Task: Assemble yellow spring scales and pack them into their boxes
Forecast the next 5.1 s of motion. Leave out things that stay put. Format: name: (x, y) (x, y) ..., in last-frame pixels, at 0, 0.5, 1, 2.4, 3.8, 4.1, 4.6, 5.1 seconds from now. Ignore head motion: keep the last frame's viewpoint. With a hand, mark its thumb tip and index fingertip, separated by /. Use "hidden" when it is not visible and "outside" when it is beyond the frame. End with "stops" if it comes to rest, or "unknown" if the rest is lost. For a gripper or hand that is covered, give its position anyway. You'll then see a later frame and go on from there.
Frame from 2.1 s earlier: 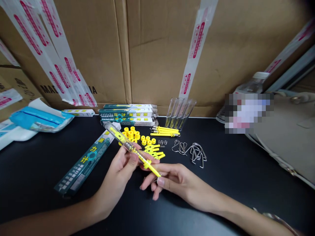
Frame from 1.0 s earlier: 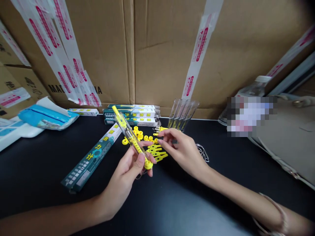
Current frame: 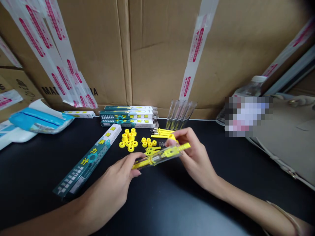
clear spring scale tube with yellow rod: (155, 159) (150, 157) (147, 155) (147, 157) (149, 158) (150, 161) (145, 170) (145, 169)
yellow flanged end cap: (172, 138) (178, 141) (180, 140) (173, 151) (179, 151) (178, 150) (171, 153) (171, 153)
left hand: (135, 167)/(145, 163) (125, 168)/(137, 166) (126, 166)/(135, 167) (116, 162)/(133, 160) (139, 161)/(138, 147) (143, 168)/(141, 159) (140, 173)/(145, 168) (145, 173)/(148, 164)
right hand: (170, 142)/(172, 140) (180, 143)/(177, 139) (181, 144)/(177, 138) (171, 157)/(170, 149) (174, 153)/(174, 148) (174, 153)/(172, 146) (167, 157)/(164, 150) (169, 156)/(167, 148)

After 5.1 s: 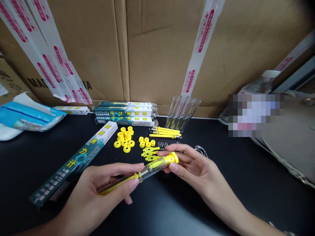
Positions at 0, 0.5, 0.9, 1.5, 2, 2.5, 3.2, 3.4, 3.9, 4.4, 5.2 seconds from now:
clear spring scale tube with yellow rod: (140, 175) (139, 171) (138, 173) (137, 171) (136, 174) (137, 178) (135, 178) (135, 179) (137, 175) (135, 174) (135, 181)
yellow flanged end cap: (171, 159) (171, 156) (170, 157) (167, 158) (167, 160) (168, 164) (167, 167) (167, 166) (169, 160) (166, 159) (166, 166)
left hand: (140, 180)/(145, 169) (127, 168)/(138, 159) (123, 162)/(138, 174) (133, 167)/(135, 167) (135, 169)/(134, 170) (137, 178)/(131, 180) (131, 173)/(129, 185) (130, 178)/(132, 184) (134, 175)/(135, 177) (134, 173)/(139, 171) (128, 181)/(143, 184)
right hand: (169, 162)/(166, 151) (172, 156)/(168, 151) (172, 157)/(168, 151) (170, 160)/(167, 151) (169, 163)/(167, 154) (168, 165)/(171, 164) (167, 170)/(173, 167) (168, 168)/(171, 166) (169, 165)/(167, 154) (169, 160)/(163, 154) (166, 174)/(164, 167)

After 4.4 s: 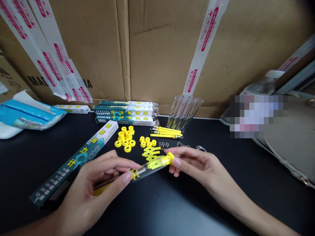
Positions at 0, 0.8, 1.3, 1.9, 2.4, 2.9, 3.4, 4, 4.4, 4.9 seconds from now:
clear spring scale tube with yellow rod: (136, 174) (137, 182) (138, 179) (137, 178) (137, 183) (138, 180) (138, 177) stops
yellow flanged end cap: (167, 159) (168, 167) (164, 165) (167, 163) (166, 170) (165, 166) (165, 163) stops
left hand: (135, 174)/(140, 172) (130, 181)/(144, 185) (132, 179)/(143, 171) (132, 181)/(141, 177) (132, 185)/(138, 182) (133, 181)/(143, 173) (139, 183)/(148, 169) (138, 181)/(146, 171) stops
right hand: (171, 160)/(165, 154) (168, 174)/(166, 168) (166, 169)/(162, 156) (170, 166)/(163, 154) (168, 174)/(164, 163) (168, 171)/(164, 156) (169, 170)/(167, 155) (171, 167)/(167, 156) (175, 166)/(169, 152) (159, 145)/(157, 140)

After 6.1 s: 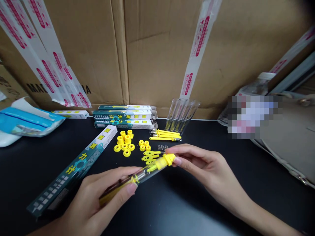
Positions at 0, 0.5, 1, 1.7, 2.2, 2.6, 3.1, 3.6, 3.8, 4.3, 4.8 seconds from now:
clear spring scale tube with yellow rod: (136, 178) (135, 182) (136, 181) (136, 181) (139, 177) stops
yellow flanged end cap: (163, 162) (164, 166) (164, 165) (164, 165) (165, 161) (167, 158) (167, 156) (166, 158) stops
small yellow adjusting nut: (171, 158) (172, 162) (173, 162) (173, 161) (175, 157) (177, 154) stops
left hand: (135, 183)/(142, 171) (137, 186)/(144, 173) (136, 185)/(143, 174) (137, 187)/(143, 173) (139, 184)/(146, 170) (140, 178)/(149, 167) (143, 178)/(149, 167) (142, 180)/(148, 167) (142, 180)/(147, 167) (141, 183)/(146, 167) (141, 182)/(146, 167)
right hand: (172, 161)/(168, 154) (174, 160)/(164, 162) (171, 165)/(167, 157) (171, 166)/(166, 156) (170, 164)/(164, 149) (174, 160)/(166, 145) (174, 159)/(170, 145) (175, 158)/(170, 149) (171, 159)/(169, 148) (171, 159)/(165, 150) (171, 159)/(163, 148)

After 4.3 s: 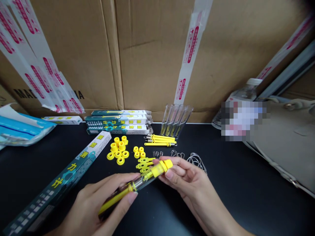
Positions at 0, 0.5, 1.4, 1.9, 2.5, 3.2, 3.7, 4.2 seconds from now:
left hand: (134, 195)/(139, 177) (134, 194)/(139, 178) (134, 195)/(139, 178) (134, 195)/(140, 178) (135, 192)/(141, 177) (126, 198)/(136, 179) (130, 194)/(134, 181) (130, 193)/(135, 186)
right hand: (164, 169)/(159, 159) (164, 168)/(157, 156) (163, 169)/(162, 166) (164, 168)/(160, 160) (163, 169)/(161, 160) (163, 170)/(159, 153) (162, 171)/(162, 165) (162, 170)/(162, 162)

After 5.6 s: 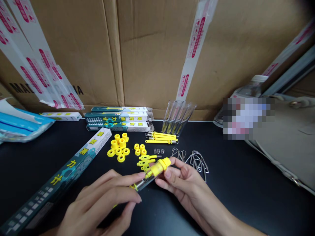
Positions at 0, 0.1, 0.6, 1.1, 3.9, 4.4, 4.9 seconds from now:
left hand: (127, 195)/(138, 201) (127, 195)/(137, 202) (123, 194)/(135, 210) (121, 195)/(136, 214) unknown
right hand: (163, 170)/(161, 162) (163, 169)/(160, 156) (162, 170)/(166, 171) (163, 170)/(158, 156) (162, 169)/(164, 166) (162, 168)/(160, 153) (162, 167)/(163, 163)

